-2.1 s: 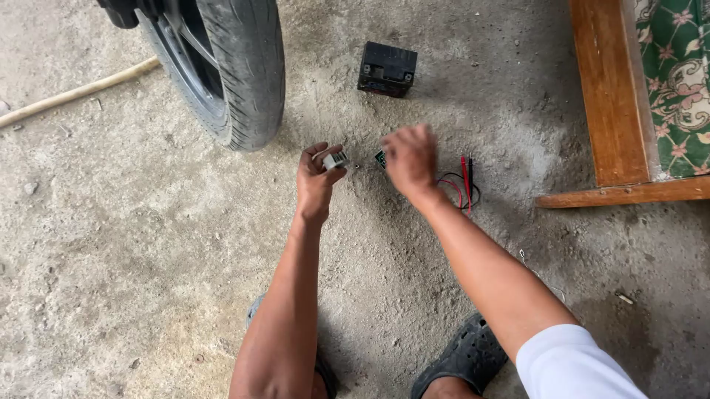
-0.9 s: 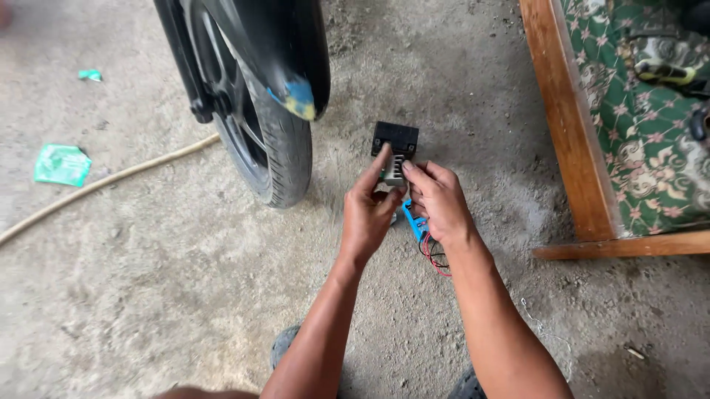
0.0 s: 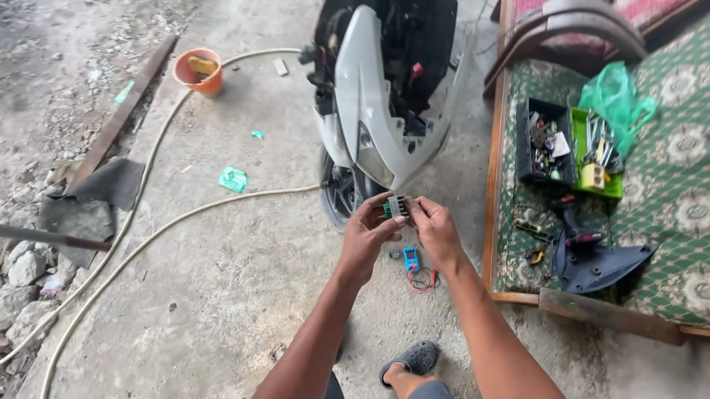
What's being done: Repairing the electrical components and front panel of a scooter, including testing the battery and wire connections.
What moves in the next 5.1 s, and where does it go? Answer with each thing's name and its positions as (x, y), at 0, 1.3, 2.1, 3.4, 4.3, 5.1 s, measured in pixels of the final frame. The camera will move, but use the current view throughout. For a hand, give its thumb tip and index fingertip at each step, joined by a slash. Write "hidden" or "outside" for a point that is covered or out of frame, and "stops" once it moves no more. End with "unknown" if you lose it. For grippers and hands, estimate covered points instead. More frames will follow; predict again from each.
gray finned voltage regulator with green socket: (396, 207) (311, 102) (389, 132) (372, 116) hidden (364, 76)
gray relay block with red wires: hidden (357, 95) (357, 95) (370, 94) (370, 90) hidden
left hand: (400, 221)/(393, 196) (301, 99)/(307, 94) (376, 99)/(383, 84) (387, 90)/(390, 103) (389, 82)/(381, 90) (385, 64)/(382, 74)
right hand: (411, 201)/(404, 215) (320, 91)/(316, 104) (405, 130)/(393, 128) (385, 103)/(393, 106) (378, 109)/(403, 115) (369, 62)/(380, 62)

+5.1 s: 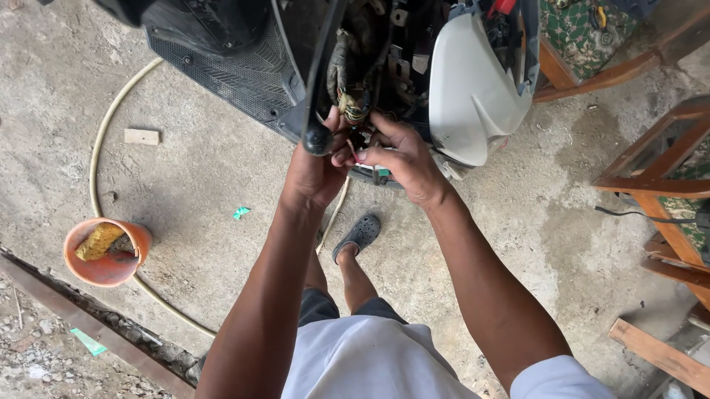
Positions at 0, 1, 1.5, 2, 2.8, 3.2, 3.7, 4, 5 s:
gray finned voltage regulator with green socket: (383, 172) (391, 164) (394, 161) (400, 135) (395, 137) (398, 136) (413, 137) (418, 146) (417, 145)
small beige wiring plug: (401, 120) (401, 120) (401, 120) (401, 120) (401, 120) (401, 120) (401, 120) (401, 120) (389, 112)
gray relay block with red wires: hidden (359, 144) (360, 146) (343, 136) (337, 140) (337, 140) (340, 139) (333, 132) (333, 132)
left hand: (330, 109)/(347, 122) (315, 119)/(339, 104) (341, 122)/(354, 110) (383, 152)/(381, 128) (399, 154)/(385, 118) (395, 155)/(380, 121) (359, 148)/(346, 144) (382, 173)/(376, 170) (379, 107)/(388, 108)
right hand: (363, 154)/(344, 125) (348, 129)/(364, 81) (383, 135)/(367, 126) (423, 117)/(405, 121) (429, 125)/(408, 127) (420, 131)/(409, 132) (433, 137)/(428, 139) (436, 150)/(423, 136) (434, 133)/(417, 136)

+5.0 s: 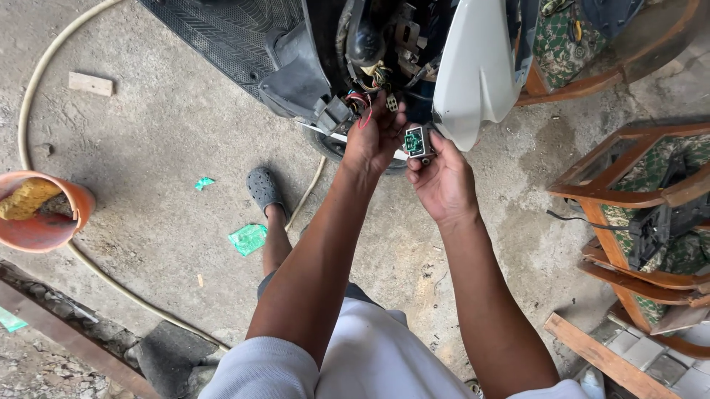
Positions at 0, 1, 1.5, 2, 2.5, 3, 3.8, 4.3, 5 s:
gray finned voltage regulator with green socket: (418, 142) (418, 124) (420, 120) (419, 121) (413, 124) (417, 121) (404, 111) (414, 100) (414, 68)
small beige wiring plug: (392, 103) (398, 103) (403, 110) (403, 113) (396, 113) (399, 110) hidden hidden hidden
left hand: (378, 95)/(386, 97) (390, 94)/(401, 108) (396, 97)/(402, 108) (397, 101)/(403, 112) (391, 97)/(412, 101) (397, 100)/(415, 100) (389, 100)/(407, 108) (388, 96)/(404, 96) (399, 114)/(391, 87)
right hand: (438, 132)/(420, 132) (417, 123)/(421, 113) (413, 123)/(431, 110) (412, 125)/(429, 110) (404, 128)/(418, 116) (406, 121)/(416, 113) (396, 121)/(397, 106) (408, 124)/(420, 111) (417, 85)/(426, 81)

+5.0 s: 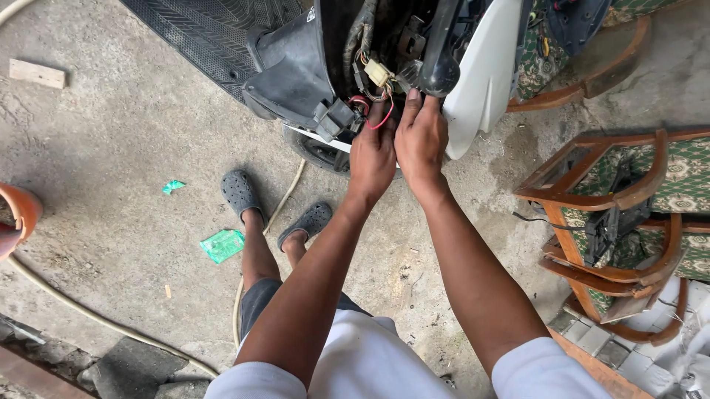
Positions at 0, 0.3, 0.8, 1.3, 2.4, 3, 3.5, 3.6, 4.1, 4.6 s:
gray finned voltage regulator with green socket: (410, 75) (413, 71) (423, 66) (415, 77) (404, 82) (402, 81) (397, 86) stops
left hand: (395, 119)/(386, 93) (388, 125)/(386, 109) (407, 134)/(404, 98) (404, 130)/(405, 97) (401, 113)/(394, 108) (405, 101)/(394, 110) (402, 106)/(394, 108) (401, 108)/(393, 108) (398, 100)/(391, 111) (397, 102)/(390, 104)
right hand: (413, 93)/(420, 89) (413, 88)/(428, 70) (424, 83)/(441, 58) (418, 91)/(433, 64) (405, 106)/(424, 76) (416, 122)/(423, 68) (418, 124)/(415, 75) (417, 130)/(416, 79) (413, 130)/(413, 78) (422, 130)/(414, 78)

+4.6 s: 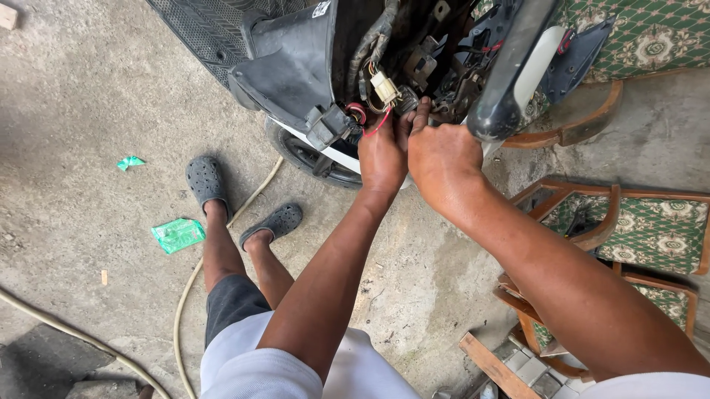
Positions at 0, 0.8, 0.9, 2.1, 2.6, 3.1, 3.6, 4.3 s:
left hand: (408, 116)/(399, 115) (410, 120)/(394, 119) (411, 121)/(396, 121) (416, 124)/(402, 127) (418, 117)/(404, 123) (423, 117)/(407, 131) (423, 119)/(406, 128) (421, 113)/(407, 115)
right hand: (428, 148)/(429, 95) (432, 154)/(430, 158) (434, 148)/(431, 147) (429, 153)/(434, 113) (426, 151)/(431, 113) (429, 154)/(430, 114) (432, 145)/(456, 119) (430, 146)/(455, 117)

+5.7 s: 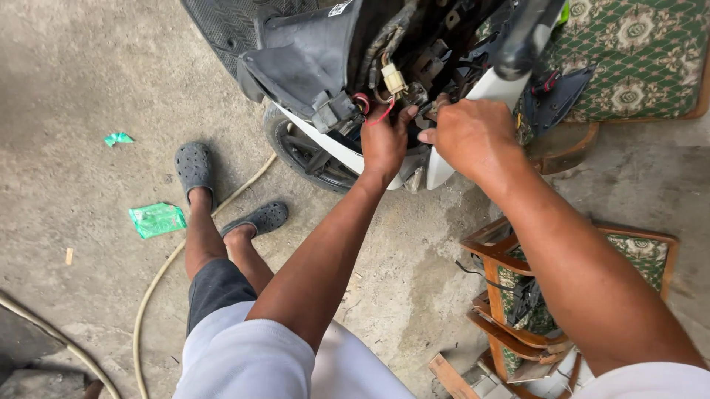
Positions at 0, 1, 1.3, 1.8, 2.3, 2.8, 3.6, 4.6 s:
left hand: (413, 107)/(401, 107) (421, 153)/(418, 141) (411, 138)/(407, 136) (409, 106)/(402, 112) (405, 103)/(394, 103) (406, 103)/(399, 98) (407, 101)/(403, 93) (407, 96)/(401, 92)
right hand: (423, 137)/(446, 107) (486, 130)/(414, 129) (490, 139)/(436, 129) (487, 168)/(469, 151) (467, 180)/(464, 161) (467, 172)/(463, 157) (451, 178)/(453, 163) (445, 180)/(448, 166)

